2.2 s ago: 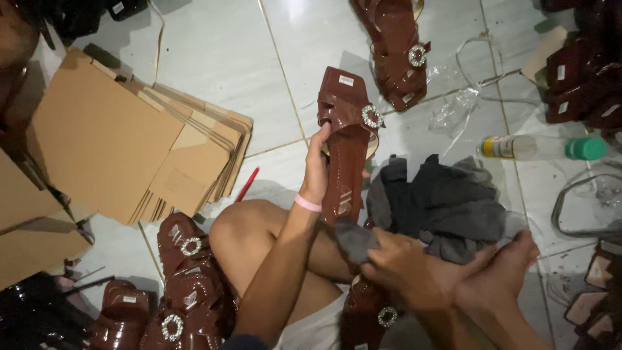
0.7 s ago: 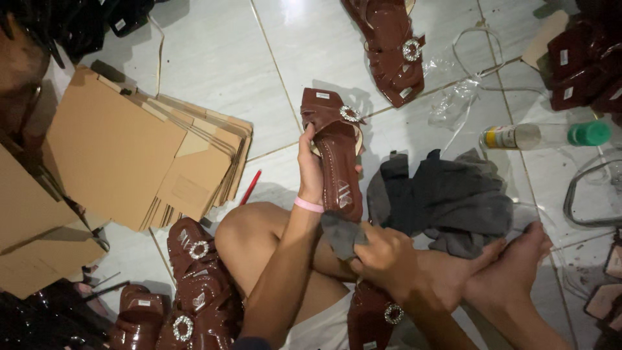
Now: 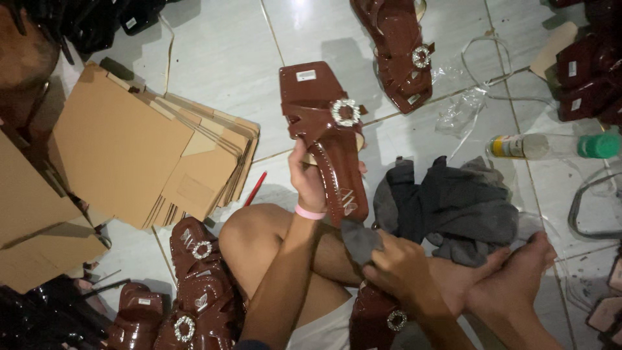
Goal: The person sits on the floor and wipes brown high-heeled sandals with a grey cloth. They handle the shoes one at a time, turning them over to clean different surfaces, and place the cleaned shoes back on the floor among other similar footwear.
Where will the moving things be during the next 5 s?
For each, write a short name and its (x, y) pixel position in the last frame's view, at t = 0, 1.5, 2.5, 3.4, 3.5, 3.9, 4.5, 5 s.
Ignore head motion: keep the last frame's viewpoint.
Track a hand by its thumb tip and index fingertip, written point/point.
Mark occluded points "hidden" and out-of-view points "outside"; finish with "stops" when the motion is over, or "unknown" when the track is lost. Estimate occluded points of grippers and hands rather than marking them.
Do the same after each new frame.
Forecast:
brown sandal with rhinestone buckle: (327, 142) (338, 142) (333, 159) (352, 163) (352, 165) (349, 169) stops
grey cloth: (442, 212) (451, 205) (451, 203) (452, 204) (452, 203) (454, 195) (460, 186) (461, 190)
left hand: (295, 140)/(343, 126) (318, 159)/(352, 152) (343, 166)/(348, 144) (352, 186)/(366, 150) (355, 190)/(368, 155) (349, 186)/(364, 161) (336, 172)/(363, 176) (340, 175)/(364, 177)
right hand: (367, 267)/(379, 257) (352, 182)/(365, 189) (364, 210)/(365, 195) (382, 215)/(394, 218) (383, 215)/(396, 216) (404, 207)/(414, 193) (392, 183)/(402, 173) (387, 189)/(397, 181)

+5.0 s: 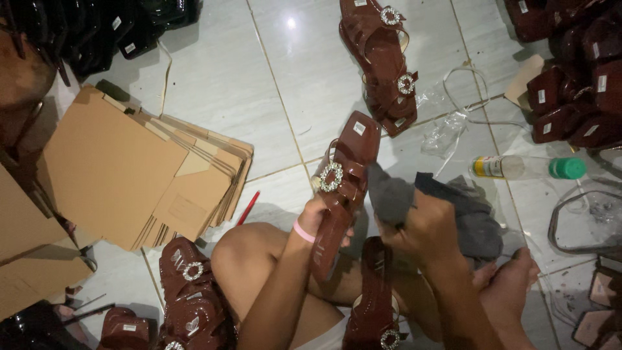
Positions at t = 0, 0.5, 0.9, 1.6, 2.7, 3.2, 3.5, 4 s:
brown sandal with rhinestone buckle: (342, 192) (344, 190) (329, 170) (321, 162) (313, 170) stops
brown sandal with rhinestone buckle: (374, 307) (374, 307) (374, 307) (374, 307) (377, 253) (382, 166) (425, 118) (420, 78)
grey cloth: (447, 209) (444, 219) (438, 217) (439, 218) (457, 221) (468, 219) (469, 221) (469, 224)
clear bottle with green cap and yellow label: (527, 167) (527, 167) (527, 167) (527, 167) (527, 167) outside (575, 205) (546, 186)
left hand: (332, 195)/(355, 196) (346, 197)/(355, 175) (344, 167)/(314, 150) (315, 176)/(280, 139) (344, 253)/(338, 226) (348, 221)/(351, 160) (341, 138)/(371, 98) (319, 140)/(390, 91)
right hand: (377, 209)/(386, 201) (377, 230)/(384, 227) (437, 226)/(446, 230) (428, 222)/(435, 220) (533, 169)/(549, 173) (621, 255)/(589, 225) (607, 211)/outside (549, 217)/(548, 229)

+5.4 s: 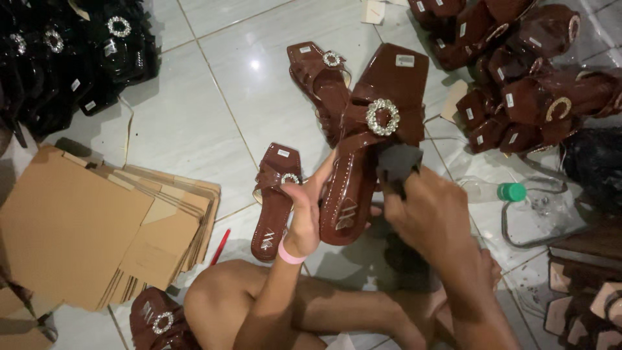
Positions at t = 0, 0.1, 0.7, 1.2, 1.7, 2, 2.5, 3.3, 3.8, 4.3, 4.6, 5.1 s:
brown sandal with rhinestone buckle: (369, 144) (367, 144) (341, 127) (322, 124) (336, 132) (339, 138) (344, 138) (350, 138) (359, 145) (385, 162) (377, 166) (375, 174)
grey cloth: (400, 167) (396, 172) (413, 235) (410, 234) (405, 216) (359, 193) (356, 193) (400, 208) (424, 194) (410, 198) (405, 204) (408, 231)
left hand: (276, 185)/(350, 142) (269, 176)/(340, 139) (264, 211)/(321, 139) (251, 221)/(296, 142) (270, 225)/(314, 148) (283, 226)/(319, 148) (292, 227)/(320, 151) (293, 219)/(319, 151) (283, 209)/(333, 146) (288, 195)/(356, 153) (277, 185)/(348, 152) (343, 217)/(340, 155)
right hand: (390, 196)/(400, 194) (391, 206)/(399, 202) (352, 273)/(360, 265) (388, 259)/(407, 241) (357, 229)/(364, 222) (364, 203)/(374, 198) (363, 207)/(369, 198) (373, 228)/(374, 215) (399, 206)/(407, 207) (406, 218)/(408, 207) (398, 234)/(405, 230) (399, 251)/(399, 235)

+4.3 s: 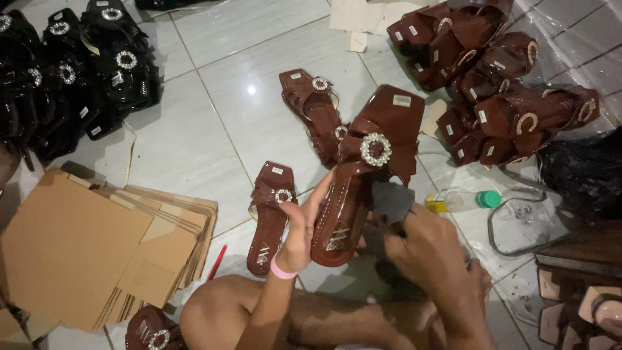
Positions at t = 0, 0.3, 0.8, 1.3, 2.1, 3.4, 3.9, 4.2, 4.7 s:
brown sandal with rhinestone buckle: (364, 173) (359, 176) (358, 184) (340, 194) (339, 201) (344, 219) (341, 216) (337, 217) (338, 222)
grey cloth: (393, 206) (390, 213) (393, 238) (398, 230) (401, 227) (407, 229) (408, 222) (411, 230) (404, 222)
left hand: (278, 205)/(341, 166) (269, 196)/(334, 166) (330, 224)/(326, 168) (325, 219)/(319, 180) (325, 228)/(327, 191) (322, 240)/(332, 211) (321, 235)/(329, 202) (316, 235)/(323, 199) (321, 245)/(334, 209)
right hand: (389, 225)/(391, 215) (385, 242)/(391, 238) (386, 258)/(385, 242) (385, 235)/(395, 236) (384, 238)/(398, 224) (404, 259)/(423, 237) (399, 250)/(426, 231) (410, 257)/(438, 238) (390, 256)/(424, 237)

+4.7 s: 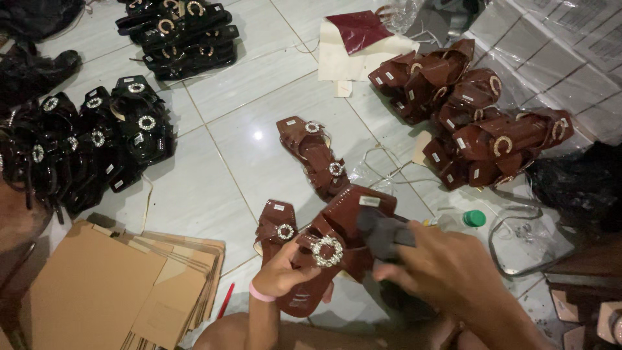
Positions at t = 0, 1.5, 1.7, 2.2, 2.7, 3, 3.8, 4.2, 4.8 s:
brown sandal with rhinestone buckle: (333, 250) (326, 235) (332, 235) (340, 226) (354, 222) (359, 225) (345, 225) (334, 212) (331, 201)
grey cloth: (389, 243) (403, 254) (401, 259) (403, 264) (412, 263) (398, 256) (406, 263) (391, 257) (386, 254)
left hand: (319, 272)/(329, 238) (314, 258)/(315, 226) (316, 256)/(314, 222) (330, 243)/(315, 207) (362, 274)/(346, 198) (366, 281)/(350, 201) (320, 250)/(335, 200) (312, 229)/(325, 189) (310, 232)/(318, 188)
right hand: (378, 275)/(409, 256) (353, 276)/(364, 264) (347, 286)/(359, 276) (431, 289)/(447, 281) (404, 245)/(383, 255) (408, 230)/(392, 251) (379, 238)/(372, 254) (376, 240)/(375, 257) (348, 250)/(356, 246)

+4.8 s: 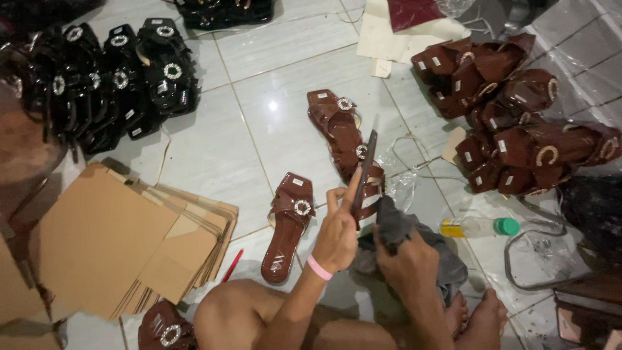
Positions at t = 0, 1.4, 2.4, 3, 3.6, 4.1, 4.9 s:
brown sandal with rhinestone buckle: (287, 227) (287, 227) (287, 227) (287, 227) (274, 203) hidden hidden
brown sandal with rhinestone buckle: (365, 185) (374, 194) (267, 278) (302, 239) (267, 268) hidden hidden
grey cloth: (408, 248) (411, 255) (405, 270) (410, 273) (406, 271) (406, 267) (410, 258)
nested pair of brown sandals: (340, 134) (340, 134) (340, 134) (340, 134) (340, 134) (340, 134) (334, 146)
left hand: (341, 214)/(351, 169) (376, 224)/(355, 178) (256, 299)/(243, 280) (327, 250)/(304, 231) (291, 237)/(241, 197) outside/(170, 322) (346, 129)/(329, 103)
right hand: (368, 237)/(378, 234) (392, 239)/(392, 245) (386, 260)/(386, 258) (389, 261)/(390, 255) (388, 257)/(393, 256) (387, 259)/(388, 256) (377, 259)/(390, 249)

